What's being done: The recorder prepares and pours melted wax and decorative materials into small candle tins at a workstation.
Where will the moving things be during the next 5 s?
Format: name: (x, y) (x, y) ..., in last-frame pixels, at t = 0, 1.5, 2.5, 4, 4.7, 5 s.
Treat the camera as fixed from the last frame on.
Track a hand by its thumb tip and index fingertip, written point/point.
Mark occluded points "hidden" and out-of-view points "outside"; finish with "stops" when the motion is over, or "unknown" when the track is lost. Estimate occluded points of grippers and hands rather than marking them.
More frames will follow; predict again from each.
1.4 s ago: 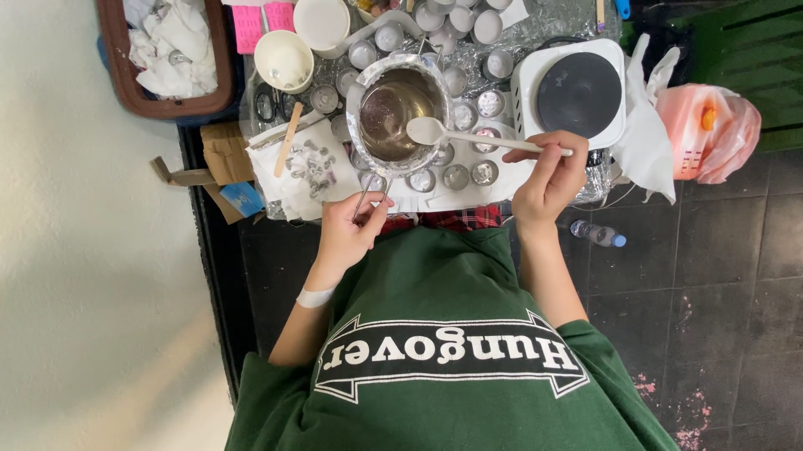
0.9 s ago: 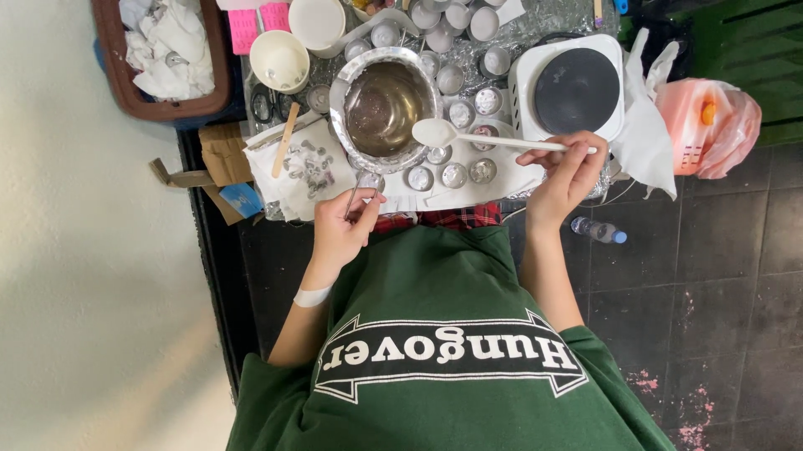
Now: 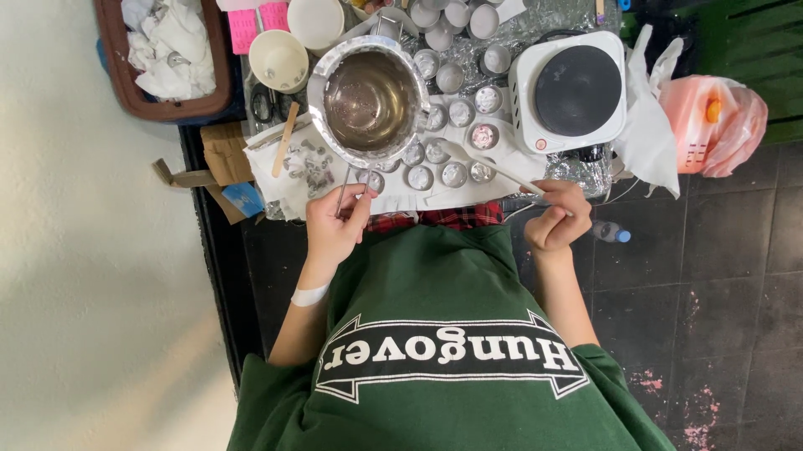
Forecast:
metal wax melting pot: (369, 100) (380, 107) (371, 106) (388, 109) stops
long white plastic spoon: (498, 172) (499, 135) (502, 173) (510, 142) (480, 141) (497, 139)
right hand: (556, 206)/(554, 192) (583, 135)/(566, 133) (564, 208)/(560, 195) (580, 164)/(574, 152) (551, 142)/(543, 138) (579, 140)/(565, 139)

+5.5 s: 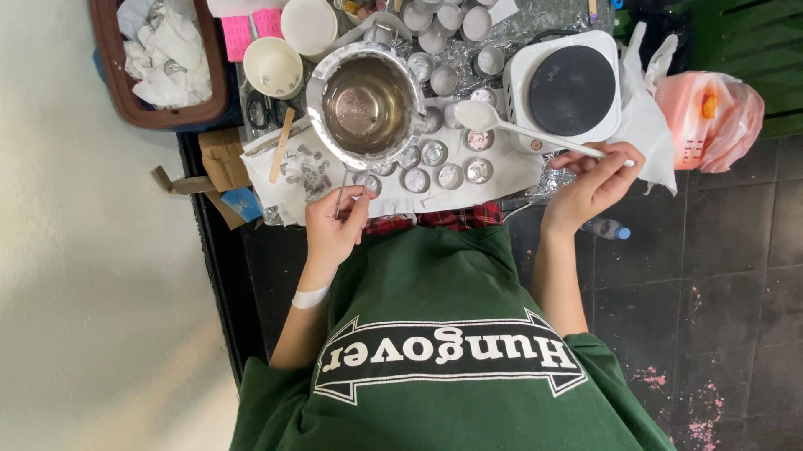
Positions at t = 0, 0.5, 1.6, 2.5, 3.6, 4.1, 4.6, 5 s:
metal wax melting pot: (365, 104) (367, 106) (386, 114) (369, 107) (378, 111) (389, 114) stops
long white plastic spoon: (542, 137) (524, 144) (465, 139) (536, 139) (526, 139) (467, 149) (483, 147) (497, 143)
right hand: (622, 155)/(610, 149) (569, 177)/(569, 166) (524, 149)/(517, 144) (601, 164)/(592, 156) (610, 167)/(596, 157) (525, 165)/(518, 159) (556, 158)/(547, 152) (577, 153)/(561, 149)

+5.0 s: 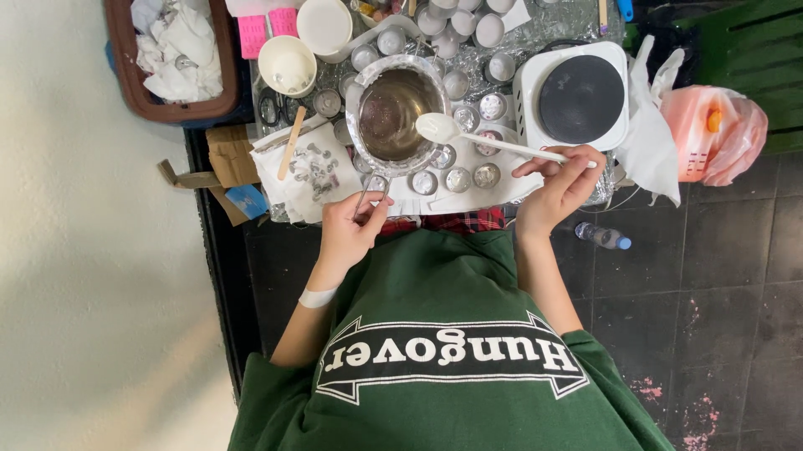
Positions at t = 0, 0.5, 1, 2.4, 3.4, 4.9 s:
metal wax melting pot: (397, 114) (383, 109) (381, 109) (392, 111) (369, 103) (392, 110)
long white plastic spoon: (504, 145) (538, 148) (512, 148) (487, 139) (515, 138) (466, 145)
left hand: (385, 204)/(387, 201) (377, 201)/(381, 197) (375, 202)/(380, 198) (381, 202)/(385, 199) (369, 197)/(374, 193) (381, 200)/(383, 197)
right hand: (584, 158)/(569, 153) (592, 175)/(589, 166) (545, 191)/(548, 183) (564, 151)/(552, 148) (595, 160)/(578, 154) (522, 162)/(517, 155)

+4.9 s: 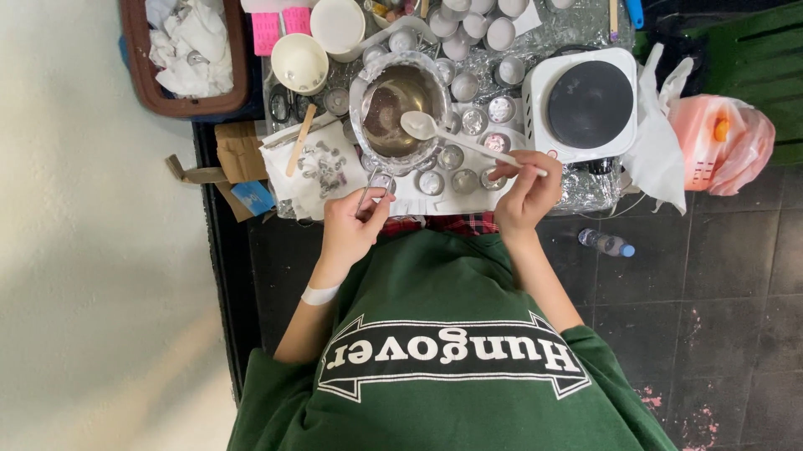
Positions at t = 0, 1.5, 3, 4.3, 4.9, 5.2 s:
metal wax melting pot: (400, 110) (375, 103) (370, 106) (361, 102) (382, 110) (384, 111)
long white plastic spoon: (473, 147) (497, 148) (487, 140) (505, 151) (460, 142) (463, 141)
left hand: (387, 200)/(389, 197) (372, 195)/(377, 191) (368, 199)/(371, 195) (362, 195)/(365, 190) (373, 201)/(375, 196) (375, 202)/(375, 197)
right hand: (528, 165)/(523, 158) (540, 182)/(538, 174) (567, 148)/(550, 144) (585, 166)/(571, 161) (523, 152)/(513, 149) (535, 143)/(521, 142)

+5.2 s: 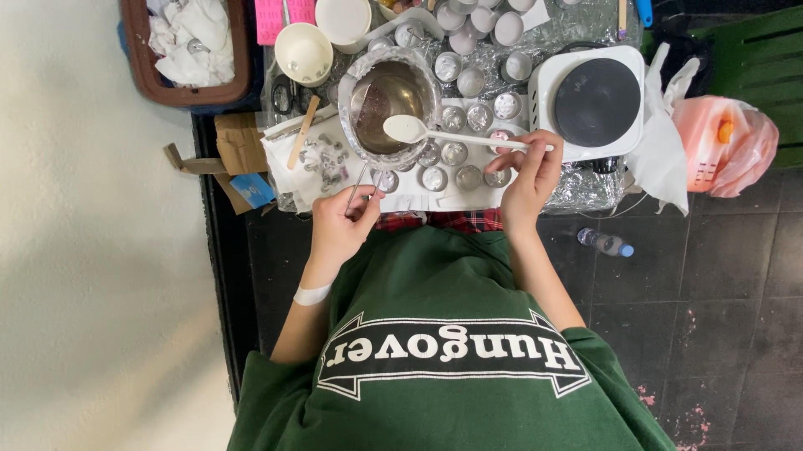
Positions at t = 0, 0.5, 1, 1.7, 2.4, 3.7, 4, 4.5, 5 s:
metal wax melting pot: (389, 106) (364, 98) (367, 97) (376, 101) (388, 108) (382, 104) (393, 111) (401, 113) (387, 108)
long white plastic spoon: (468, 139) (503, 157) (484, 181) (492, 138) (476, 149) (520, 162) (488, 139) (472, 142) (507, 163)
right hand: (541, 142)/(527, 141) (578, 169)/(563, 163) (533, 218)/(530, 209) (564, 163)/(556, 157) (554, 154)/(537, 150) (607, 170)/(588, 165) (557, 157)/(549, 150) (546, 144)/(530, 142) (589, 172)/(569, 168)

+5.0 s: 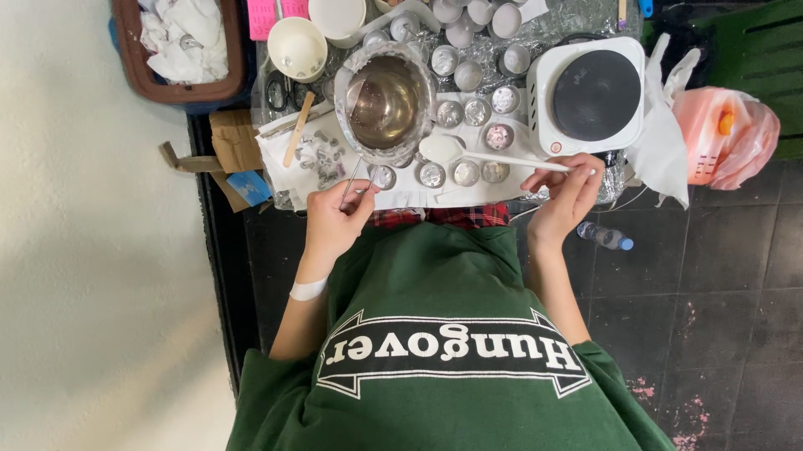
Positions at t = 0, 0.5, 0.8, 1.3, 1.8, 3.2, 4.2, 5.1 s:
metal wax melting pot: (384, 103) (370, 98) (372, 99) (389, 105) (394, 107) (376, 105) (329, 89) (338, 94)
long white plastic spoon: (506, 159) (494, 198) (498, 198) (492, 141) (482, 139) (460, 136) (479, 150) (487, 134)
left hand: (373, 192)/(373, 189) (362, 190)/(364, 186) (363, 191)/(365, 187) (373, 195)/(372, 191) (377, 197)/(377, 193) (363, 197)/(360, 194) (337, 187)/(341, 182) (341, 188)/(343, 186)
right hand: (588, 168)/(568, 164) (549, 226)/(541, 214) (561, 226)/(555, 213) (559, 165)/(551, 157) (556, 146)/(543, 143) (521, 158)/(512, 148) (553, 153)/(540, 151) (569, 141)/(551, 139)

